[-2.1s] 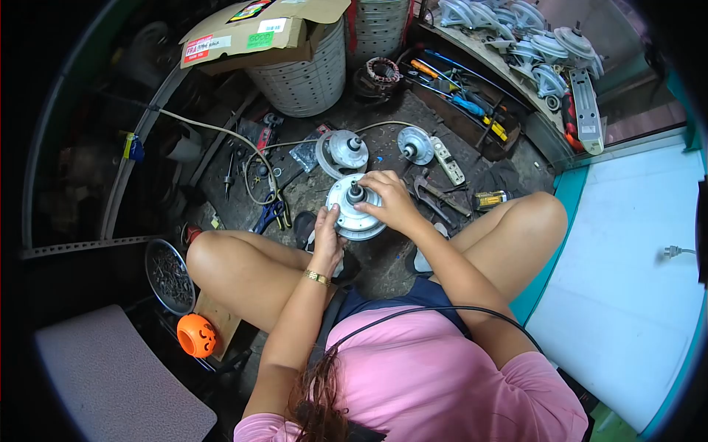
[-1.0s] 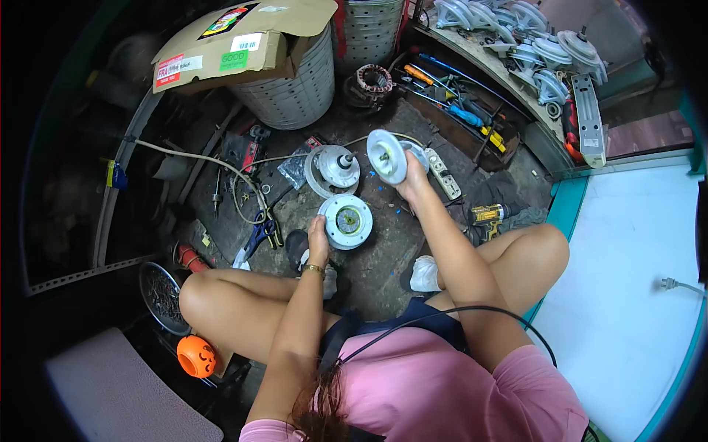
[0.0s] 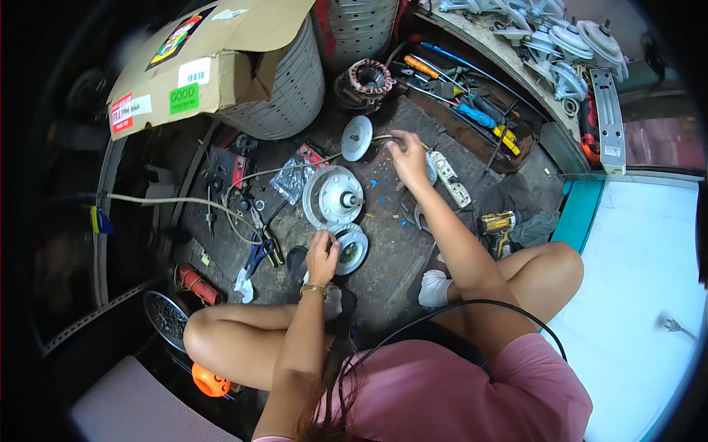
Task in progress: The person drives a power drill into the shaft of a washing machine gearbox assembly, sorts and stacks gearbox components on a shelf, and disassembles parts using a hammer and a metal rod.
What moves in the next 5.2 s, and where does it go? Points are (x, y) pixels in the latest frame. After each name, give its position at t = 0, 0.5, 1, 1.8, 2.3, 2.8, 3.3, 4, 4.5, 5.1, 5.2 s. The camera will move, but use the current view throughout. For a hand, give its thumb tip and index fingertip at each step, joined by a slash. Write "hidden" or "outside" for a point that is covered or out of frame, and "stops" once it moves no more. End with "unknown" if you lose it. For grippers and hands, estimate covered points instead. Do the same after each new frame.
white gearbox body with shaft: (341, 197) (341, 197) (340, 197) (318, 204) (381, 220) (381, 257) (399, 250) (346, 220) (334, 201) (349, 193) (353, 197)
white spoked pulley wheel: (320, 199) (320, 199) (320, 198) (298, 200) (370, 214) (369, 257) (386, 252) (331, 224) (327, 200) (339, 186) (335, 179)
claw hammer: (420, 217) (420, 217) (420, 217) (420, 217) (420, 217) (420, 217) (420, 217) (420, 217) (436, 218) (371, 173) (393, 161)
left hand: (336, 242)/(331, 240) (324, 235)/(320, 228) (311, 210)/(311, 204) (302, 225)/(296, 220) (365, 279)/(362, 265) (341, 288)/(323, 245) (364, 285)/(349, 251) (309, 226)/(296, 217) (339, 202)/(320, 192) (354, 190)/(332, 177) (348, 182)/(325, 170)
right hand: (387, 144)/(391, 133) (416, 163)/(426, 144) (352, 206)/(360, 191) (368, 213)/(370, 205) (400, 202)/(369, 194) (412, 238)/(371, 222) (436, 240)/(400, 226) (382, 255)/(380, 230) (428, 227)/(434, 219) (381, 199)/(387, 189) (399, 191)/(401, 172)

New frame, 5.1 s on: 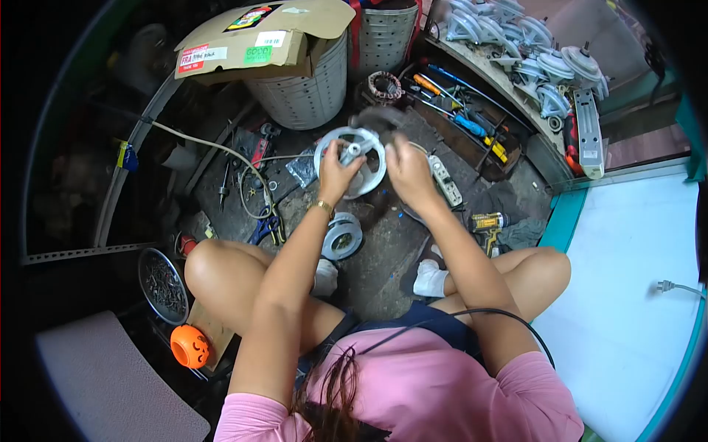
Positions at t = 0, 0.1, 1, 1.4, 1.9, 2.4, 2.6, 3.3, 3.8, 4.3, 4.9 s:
open gearbox housing with pulley: (342, 236) (342, 236) (342, 236) (337, 236) (353, 237) (363, 229) (361, 229) (353, 226) (353, 223) (343, 226) (338, 233)
white gearbox body with shaft: (357, 171) (360, 176) (358, 186) stops
white spoked pulley wheel: (351, 161) (348, 156) (291, 157) (313, 189) stops
claw hammer: (383, 122) (400, 108) (416, 210) (435, 208) (435, 208) (435, 208) (435, 208) (435, 208) (447, 203) (384, 239) (384, 239)
long dark metal pliers: (415, 215) (415, 215) (415, 215) (415, 215) (415, 215) (415, 215) (415, 215) (415, 215) (415, 215) (415, 215) (389, 223)
left hand: (364, 159)/(347, 147) (360, 153)/(342, 142) (304, 165)/(306, 157) (324, 213)/(320, 209) (331, 228)/(337, 233) (313, 212)/(341, 211) (324, 219)/(337, 210) (366, 249)/(350, 217) (356, 234)/(358, 218) (341, 234)/(336, 220) (333, 235)/(323, 223)
right hand: (387, 148)/(392, 145) (402, 135)/(404, 127) (418, 217)/(421, 211) (350, 229)/(346, 223) (371, 230)/(366, 228) (392, 211)/(385, 212) (391, 215)/(384, 214) (359, 215)/(361, 216) (413, 215)/(411, 203) (408, 224)/(411, 202) (391, 239)/(390, 223)

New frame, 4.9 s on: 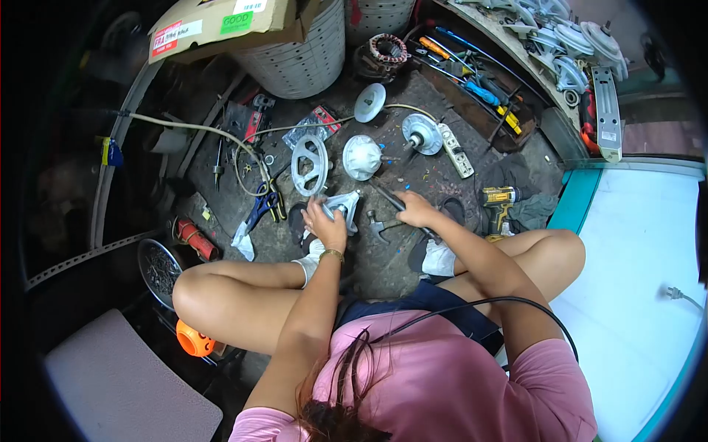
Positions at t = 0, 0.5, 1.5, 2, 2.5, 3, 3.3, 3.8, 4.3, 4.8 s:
open gearbox housing with pulley: (341, 210) (337, 211) (333, 214) (335, 205) (328, 207) (310, 229) (310, 229) (310, 229) (310, 229) (327, 222)
long dark metal pliers: (397, 203) (370, 215) (357, 217) (353, 200) (352, 197) (332, 229) (321, 249) (318, 253) (329, 246) (355, 223)
left hand: (336, 211)/(324, 200) (335, 213)/(322, 203) (327, 211)/(312, 204) (323, 200)/(318, 194) (315, 198)/(309, 190) (348, 192)/(360, 185) (328, 194)/(335, 185) (321, 193)/(328, 185) (335, 197)/(342, 199) (315, 207)/(291, 217)
right hand: (398, 215)/(397, 197) (375, 218)/(378, 211) (369, 220)/(377, 214) (368, 223)/(377, 215) (360, 218)/(369, 206) (361, 233)/(366, 199) (380, 245)/(376, 254) (372, 245)/(372, 254) (363, 254)/(370, 191) (379, 232)/(375, 213)

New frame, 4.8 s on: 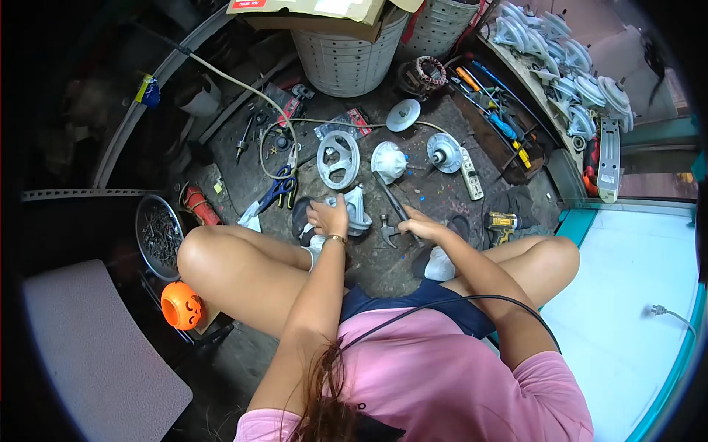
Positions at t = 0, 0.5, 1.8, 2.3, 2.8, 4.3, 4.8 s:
open gearbox housing with pulley: (351, 212) (355, 209) (360, 209) (350, 217) (350, 217) (357, 205) (325, 207)
long dark metal pliers: (397, 206) (396, 207) (396, 215) (389, 217) (391, 224) (376, 220) (358, 209)
left hand: (339, 197)/(312, 203) (349, 207)/(330, 195) (356, 206)/(337, 196) (393, 207)/(401, 212) (401, 211)/(401, 219) (342, 188)/(337, 186) (306, 178)/(299, 176)
right hand: (399, 229)/(395, 213) (398, 225)/(402, 210) (404, 232)/(406, 226) (395, 241)/(408, 224) (392, 252)/(410, 235) (373, 241)/(376, 247) (369, 235)/(372, 218)

